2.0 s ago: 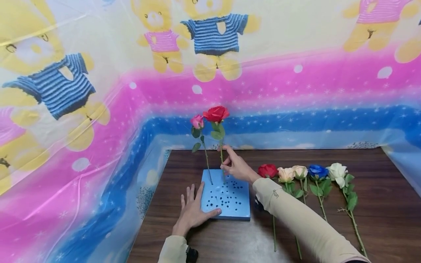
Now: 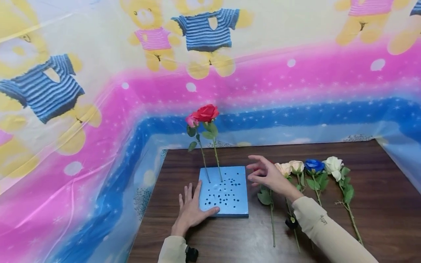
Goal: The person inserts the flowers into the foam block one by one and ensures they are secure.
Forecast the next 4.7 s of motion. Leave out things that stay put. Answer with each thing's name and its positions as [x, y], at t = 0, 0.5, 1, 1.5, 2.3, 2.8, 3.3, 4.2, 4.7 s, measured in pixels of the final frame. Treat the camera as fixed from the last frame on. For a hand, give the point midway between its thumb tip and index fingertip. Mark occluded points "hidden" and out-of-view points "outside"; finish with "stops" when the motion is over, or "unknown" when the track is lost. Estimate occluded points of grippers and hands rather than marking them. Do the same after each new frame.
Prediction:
white rose: [344, 195] [344, 195] [344, 195] [344, 195] [344, 195] [351, 201] [354, 199] [351, 193] [349, 190]
right hand: [243, 165] [281, 163] [326, 166] [341, 184] [336, 199] [337, 203] [342, 201] [338, 194] [334, 190]

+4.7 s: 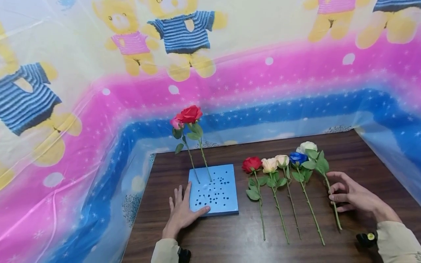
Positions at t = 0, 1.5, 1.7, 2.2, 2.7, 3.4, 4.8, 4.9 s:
white rose: [327, 180] [334, 133] [332, 127] [319, 118] [293, 117] [264, 122] [228, 131] [227, 131]
right hand: [317, 181] [317, 146] [315, 139] [302, 131] [279, 129] [252, 130] [219, 139] [218, 140]

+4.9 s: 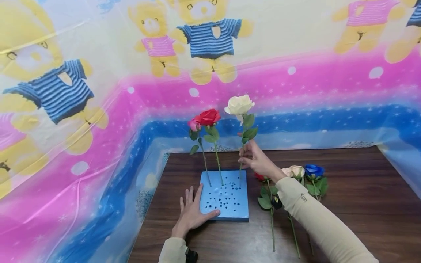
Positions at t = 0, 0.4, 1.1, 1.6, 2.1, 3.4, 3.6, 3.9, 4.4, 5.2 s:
white rose: [244, 137] [239, 141] [236, 144] [233, 146] stops
right hand: [234, 145] [229, 149] [227, 153] [228, 154] [228, 157] [236, 157] [244, 156] [259, 156] [289, 158] [314, 174]

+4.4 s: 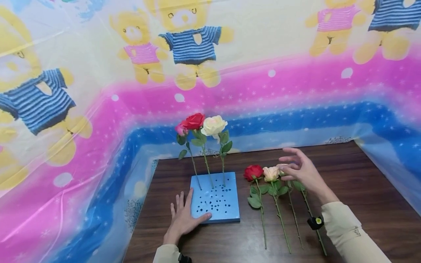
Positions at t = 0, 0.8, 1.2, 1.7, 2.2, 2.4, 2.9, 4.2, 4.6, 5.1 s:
blue rose: [307, 203] [307, 203] [307, 203] [307, 203] [308, 201] [308, 202] [310, 199] [310, 175] [308, 158] [300, 145]
right hand: [274, 156] [298, 170] [298, 184] [297, 191] [296, 195] [296, 196] [300, 193] [301, 172] [298, 160] [290, 153]

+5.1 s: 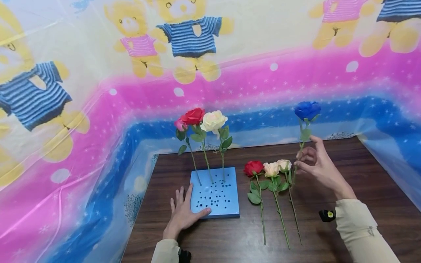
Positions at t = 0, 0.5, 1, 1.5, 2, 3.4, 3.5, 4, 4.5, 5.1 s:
blue rose: [303, 143] [280, 140] [248, 142] [225, 149] [207, 154] [189, 160] [189, 160] [189, 161] [191, 161] [187, 164]
right hand: [291, 150] [269, 147] [241, 149] [220, 155] [203, 159] [185, 165] [185, 165] [187, 166] [188, 168] [187, 171]

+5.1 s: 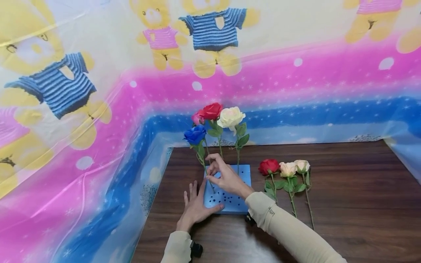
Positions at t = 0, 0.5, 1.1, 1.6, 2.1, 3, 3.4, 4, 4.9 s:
right hand: [202, 167] [206, 167] [209, 165] [218, 163] [238, 158] [297, 158] [303, 171] [303, 186] [298, 196]

